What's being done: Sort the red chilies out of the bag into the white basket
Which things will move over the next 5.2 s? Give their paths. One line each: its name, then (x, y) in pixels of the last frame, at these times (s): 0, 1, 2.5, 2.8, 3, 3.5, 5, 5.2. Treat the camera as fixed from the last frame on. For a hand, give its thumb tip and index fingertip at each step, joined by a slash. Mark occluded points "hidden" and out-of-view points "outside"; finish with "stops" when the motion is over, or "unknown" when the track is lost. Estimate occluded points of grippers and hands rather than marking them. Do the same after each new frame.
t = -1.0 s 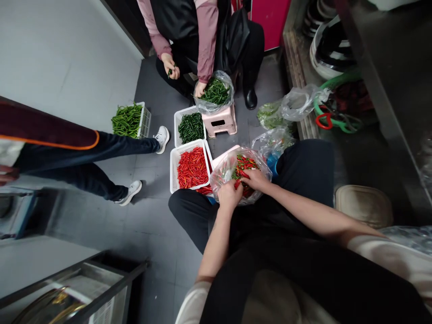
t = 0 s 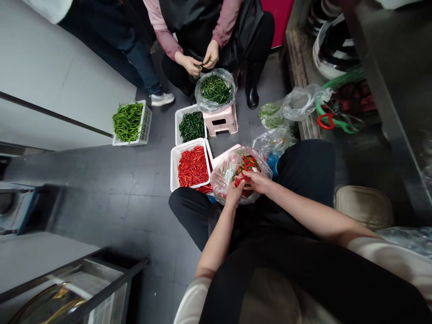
left hand: (246, 179)/(246, 179) (237, 180)/(239, 177) (224, 179)/(214, 172) unknown
right hand: (242, 172)/(239, 176) (236, 180)/(234, 176) (245, 197)/(246, 177) (242, 181)/(244, 168) (245, 173)/(244, 168) (247, 169)/(249, 166) (246, 174)/(243, 166) (250, 170)/(248, 168)

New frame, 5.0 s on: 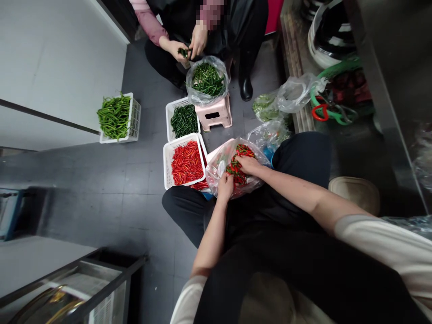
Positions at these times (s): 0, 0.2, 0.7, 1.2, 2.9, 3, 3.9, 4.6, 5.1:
handful of red chilies: (229, 171) (229, 174) (235, 179) (234, 179) (232, 182) (234, 179) (230, 174) (226, 184) hidden
left hand: (233, 175)/(233, 177) (234, 175)/(232, 176) (236, 168)/(237, 171) (235, 169)/(236, 170) (233, 172)/(234, 178) (242, 176)/(240, 179) (240, 173)/(235, 171) (224, 172)/(225, 177) (182, 167)/(167, 164)
right hand: (240, 169)/(237, 162) (245, 165)/(243, 164) (238, 175)/(238, 169) (240, 173)/(242, 169) (243, 167)/(244, 170) (242, 169)/(244, 171) (239, 175)/(242, 177) (237, 172)/(241, 180) (246, 174)/(245, 170)

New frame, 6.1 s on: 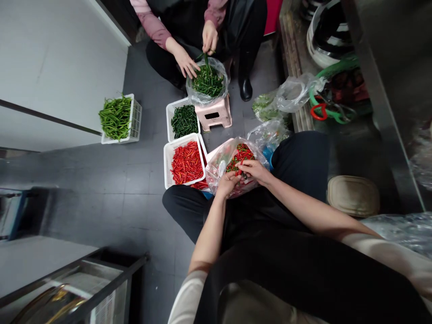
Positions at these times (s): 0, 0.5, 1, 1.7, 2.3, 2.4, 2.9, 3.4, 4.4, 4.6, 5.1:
handful of red chilies: (238, 173) (235, 173) (236, 173) (239, 175) hidden hidden hidden hidden (233, 177) (230, 175) (225, 175)
left hand: (245, 175)/(244, 175) (240, 174)/(239, 177) (241, 174)/(241, 177) (241, 173)/(241, 180) (240, 179)/(241, 180) (238, 179)/(239, 182) (233, 179)/(236, 178) (228, 173)/(230, 170) (239, 172)/(239, 179) (238, 172)/(238, 178) (240, 177)/(241, 180)
right hand: (238, 167)/(236, 168) (239, 164)/(242, 165) (237, 167)/(240, 168) (241, 168)/(242, 167) (237, 174)/(241, 176) (238, 178)/(240, 176) (243, 165)/(244, 158) (236, 168)/(248, 166) (235, 172)/(242, 172) (238, 168)/(243, 169) (238, 171)/(242, 173)

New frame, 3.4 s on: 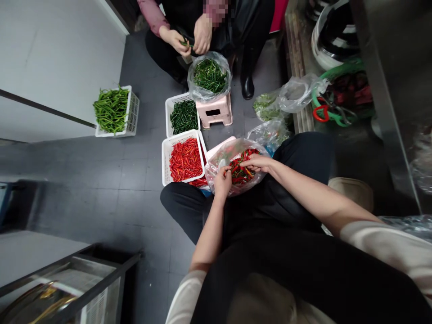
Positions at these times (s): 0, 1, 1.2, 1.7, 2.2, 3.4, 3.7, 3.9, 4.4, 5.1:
handful of red chilies: hidden (235, 175) (232, 173) (226, 172) (221, 172) (228, 166) (232, 174) (230, 180) (234, 173) (235, 174)
left hand: (229, 171)/(231, 168) (241, 170)/(241, 177) (240, 170)/(239, 177) (241, 176)/(242, 178) (224, 173)/(226, 172) (234, 164)/(235, 167) (235, 164)/(232, 172) (235, 168)/(233, 174) (242, 173)/(238, 176) (243, 173)/(241, 178)
right hand: (237, 166)/(249, 165) (237, 170)/(244, 170) (240, 166)/(245, 167) (239, 170)/(243, 171) (240, 183)/(240, 175) (240, 171)/(247, 174) (238, 174)/(242, 176) (241, 177)/(240, 179) (241, 177)/(245, 180) (241, 166)/(244, 168)

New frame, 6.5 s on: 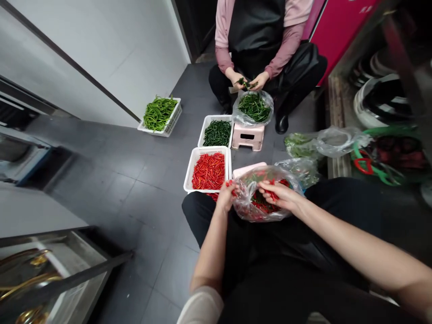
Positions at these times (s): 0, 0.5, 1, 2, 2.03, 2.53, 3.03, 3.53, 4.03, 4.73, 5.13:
handful of red chilies: (232, 188) (205, 178) hidden hidden hidden hidden hidden hidden hidden hidden hidden
handful of red chilies: hidden hidden hidden hidden hidden hidden hidden hidden hidden (266, 195) (255, 182)
left hand: (237, 184)/(234, 182) (208, 178)/(208, 174) (280, 224)/(278, 226) (265, 196)/(265, 193) (264, 196)/(264, 194) (263, 196)/(261, 198) (276, 201)/(271, 205) (264, 199)/(266, 195) unknown
right hand: (259, 185)/(263, 187) (238, 172)/(237, 176) (279, 202)/(278, 196) (281, 197)/(276, 195) (281, 197)/(277, 194) (274, 201)/(272, 201) (277, 204)/(279, 209) (274, 197)/(277, 199) (276, 200)/(273, 205) (273, 196)/(279, 198) (266, 183)/(268, 179)

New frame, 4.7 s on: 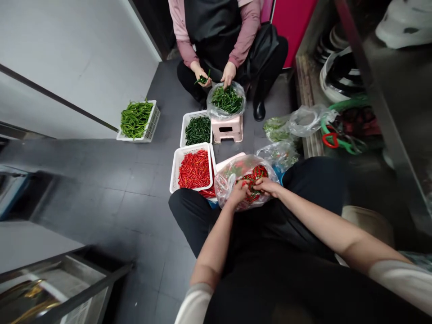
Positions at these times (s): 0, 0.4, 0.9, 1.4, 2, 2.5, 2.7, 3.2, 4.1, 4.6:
handful of red chilies: (243, 184) (231, 174) (236, 184) (242, 184) (243, 186) (241, 185) (240, 185) (243, 187) (235, 184) (237, 181)
small bunch of red chilies: hidden (249, 170) (254, 181) (253, 181) (253, 183) (253, 183) (253, 186) (252, 176) (255, 180) (252, 179)
left hand: (246, 184)/(250, 182) (235, 173)/(236, 173) (244, 181)/(243, 184) (248, 183)/(248, 189) (250, 184)/(250, 190) (250, 183)/(249, 188) (249, 184)/(247, 189) (250, 186)/(248, 191) (242, 183)/(240, 179) (242, 179)/(242, 184)
right hand: (251, 184)/(257, 184) (246, 172)/(248, 167) (250, 177)/(248, 173) (250, 175)/(251, 174) (247, 175)/(249, 176) (246, 177)/(249, 179) (245, 178)/(247, 182) (246, 179)/(249, 180) (251, 168)/(252, 172) (246, 181)/(249, 182)

